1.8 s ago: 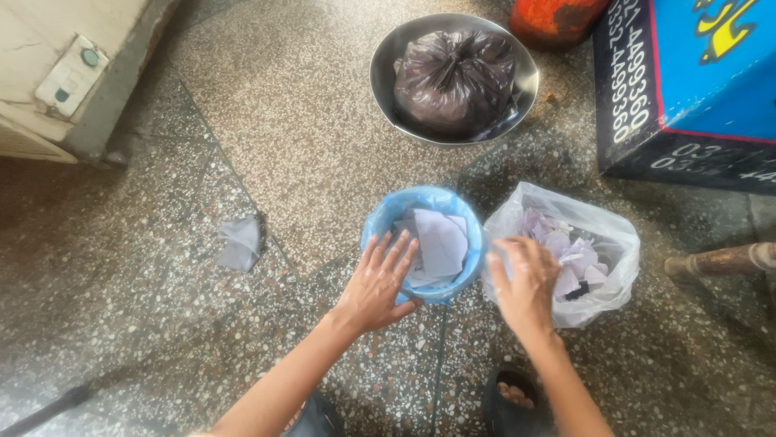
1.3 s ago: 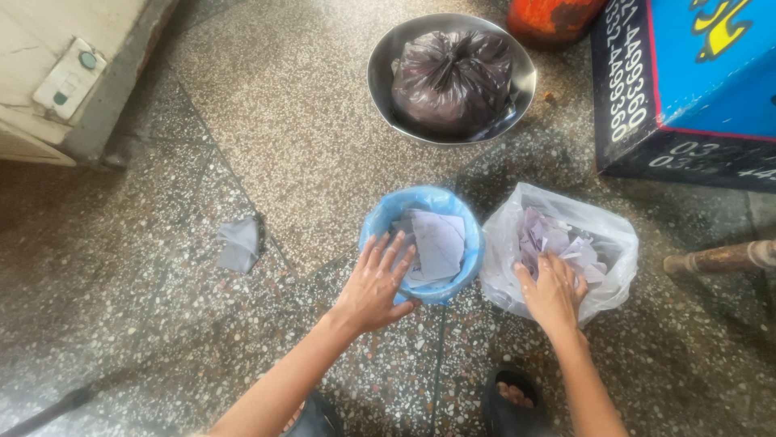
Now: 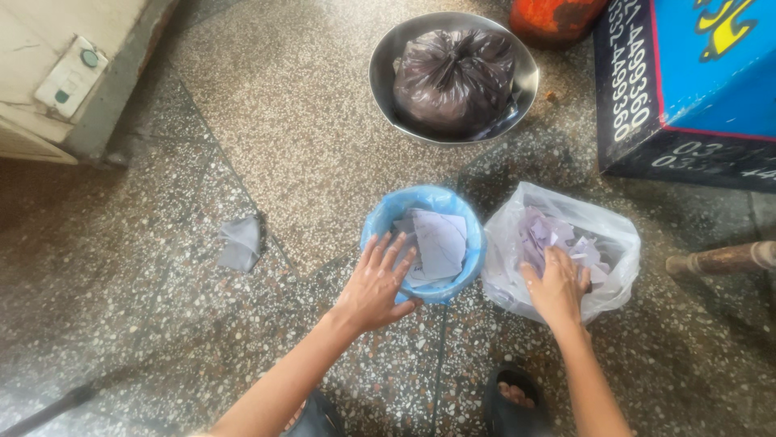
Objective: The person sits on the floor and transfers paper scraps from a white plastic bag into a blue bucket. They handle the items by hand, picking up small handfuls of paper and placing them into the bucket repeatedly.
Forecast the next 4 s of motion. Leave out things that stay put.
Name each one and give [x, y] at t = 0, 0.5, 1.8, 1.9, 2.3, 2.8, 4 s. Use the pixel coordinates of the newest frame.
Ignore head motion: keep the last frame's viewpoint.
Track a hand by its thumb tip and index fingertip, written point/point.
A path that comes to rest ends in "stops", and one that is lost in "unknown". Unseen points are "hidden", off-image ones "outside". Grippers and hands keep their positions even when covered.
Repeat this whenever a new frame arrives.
handful of lavender paper scraps: [542, 237] [537, 213] [420, 234] [421, 234] [430, 249] stops
handful of lavender paper scraps: hidden hidden [541, 237] [541, 237] [539, 236] [538, 236] [492, 188]
right hand: [524, 267]/[548, 248] [512, 249]/[526, 223] [425, 266]/[420, 257] [428, 270]/[424, 259] [520, 245]/[518, 230] [526, 267]/[524, 248] [480, 249]/[482, 215]

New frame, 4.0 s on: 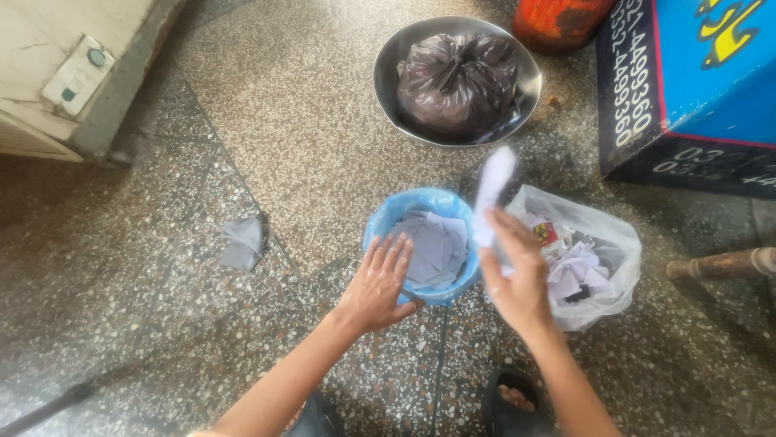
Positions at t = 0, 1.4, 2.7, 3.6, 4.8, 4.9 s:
handful of lavender paper scraps: [495, 188] [435, 248] [435, 248] [435, 248] hidden hidden
red printed wrapper: [544, 233] [544, 233] [544, 233] [548, 233] [433, 241] [433, 241]
right hand: [483, 249]/[485, 215] [486, 337]/[491, 326] [527, 265]/[532, 243] [516, 260]/[533, 237] [495, 252]/[498, 239] [522, 253]/[521, 239]

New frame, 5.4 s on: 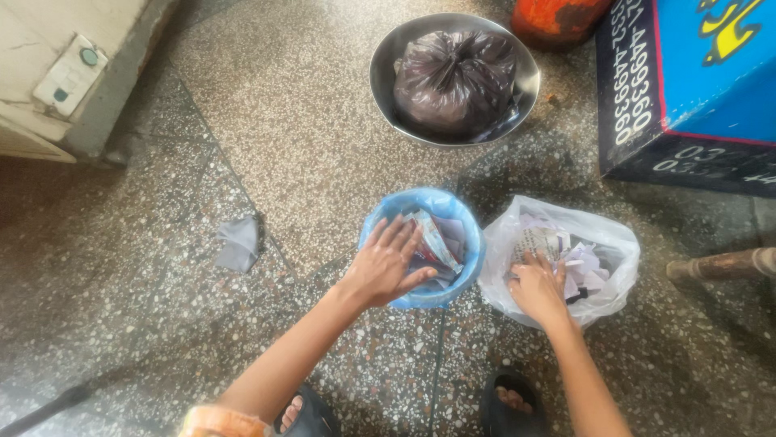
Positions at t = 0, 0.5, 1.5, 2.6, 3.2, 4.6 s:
newspaper scrap: [536, 244] [537, 244] [531, 245] [418, 231] [413, 231] [446, 252]
lavender paper scraps: hidden hidden hidden [537, 241] [537, 241] [484, 196]
left hand: [437, 269]/[419, 222] [433, 293]/[422, 253] [426, 304]/[416, 252] [430, 304]/[408, 237] stops
right hand: [513, 283]/[510, 271] [512, 283]/[514, 259] [506, 277]/[512, 257] [430, 273]/[422, 248] [428, 255]/[425, 243] [477, 256]/[475, 232]

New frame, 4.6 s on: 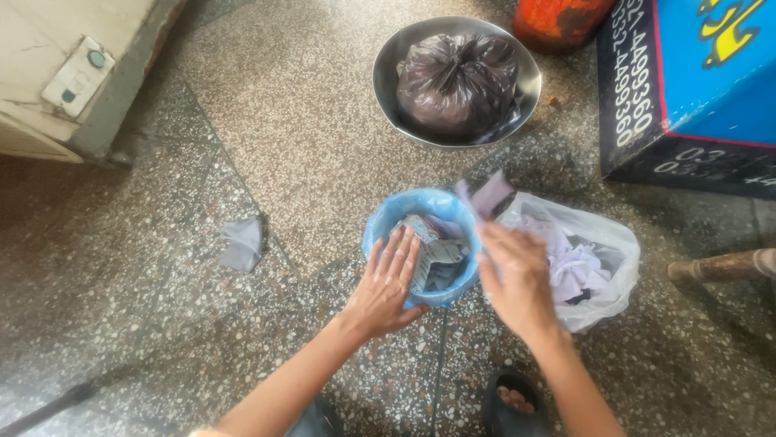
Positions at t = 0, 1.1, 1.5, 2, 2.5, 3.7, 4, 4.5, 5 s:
lavender paper scraps: [486, 197] [420, 241] [420, 241] [420, 241] hidden hidden hidden hidden hidden
handful of lavender paper scraps: hidden [542, 237] [543, 243] [549, 225] [437, 220] [435, 251] [435, 251] [435, 251] hidden
lavender paper scrap: hidden hidden hidden hidden hidden [542, 245] [541, 246] [543, 242] [437, 242]
left hand: [428, 308]/[411, 239] [423, 307]/[410, 263] [426, 307]/[412, 260] [426, 306]/[417, 247] [426, 306]/[409, 238] [419, 307]/[414, 262] [421, 308]/[419, 249] [421, 308]/[419, 244] [421, 308]/[415, 239]
right hand: [479, 256]/[477, 232] [520, 263]/[524, 253] [517, 280]/[529, 259] [555, 257]/[563, 235] [440, 282]/[451, 235] [531, 287]/[536, 265] [529, 286]/[529, 267] [534, 273]/[553, 251] [444, 278]/[449, 244]

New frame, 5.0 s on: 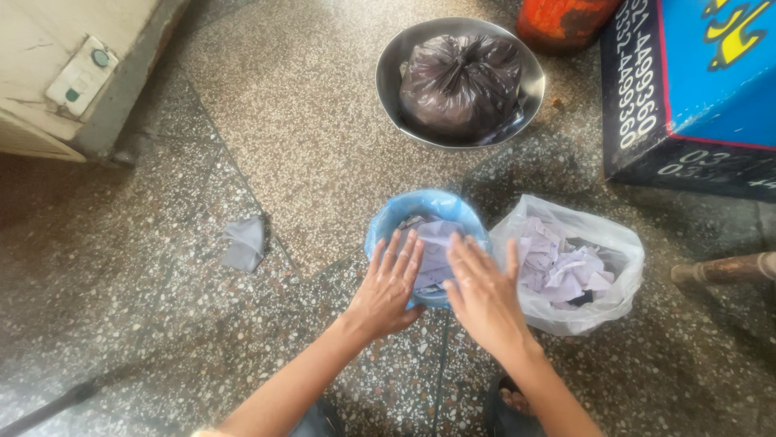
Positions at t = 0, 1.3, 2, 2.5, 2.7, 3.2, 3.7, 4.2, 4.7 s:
creased lavender paper scrap: hidden [547, 234] [438, 250] [438, 250] [438, 250] [438, 250] [438, 250] [438, 250] hidden
handful of crumpled lavender paper: hidden hidden hidden hidden [550, 241] [545, 248] [549, 245] [561, 210] [430, 245]
right hand: [446, 279]/[451, 245] [551, 262]/[558, 239] [438, 293]/[439, 274] [525, 277]/[524, 261] [521, 278]/[522, 259] [530, 263]/[543, 239] [550, 262]/[554, 247] [556, 258]/[571, 225] [436, 282]/[443, 257]

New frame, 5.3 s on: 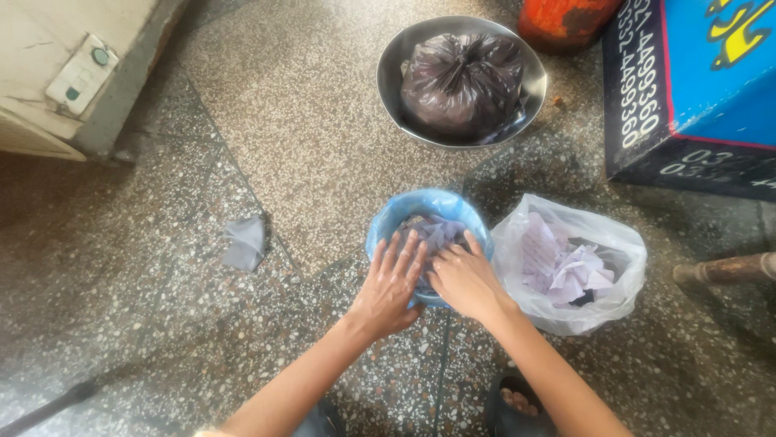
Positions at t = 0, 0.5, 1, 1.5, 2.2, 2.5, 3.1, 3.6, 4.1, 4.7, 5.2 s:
white plastic bag: [569, 263] [569, 263] [569, 263] [569, 263] [569, 263] [569, 263] [569, 263] [569, 263] [569, 263] [549, 243] [561, 226]
lined lavender paper scrap: [541, 246] [541, 246] [539, 248] [479, 214] [432, 245] [450, 259] stops
left hand: [417, 307]/[419, 243] [422, 305]/[421, 242] [417, 304]/[418, 241] [419, 304]/[411, 238] [422, 305]/[419, 244] [422, 306]/[419, 244] [425, 310]/[416, 244] [426, 311]/[416, 245] [439, 310]/[408, 248] [430, 292]/[405, 230] [438, 290]/[418, 235]
right hand: [433, 272]/[433, 259] [540, 255]/[543, 241] [550, 260]/[553, 246] [496, 241]/[492, 241] [438, 260]/[440, 244] [436, 257]/[441, 232] [436, 258]/[442, 231] [437, 259]/[441, 238] [458, 294]/[477, 246] [525, 284]/[505, 253] [529, 269]/[524, 263]

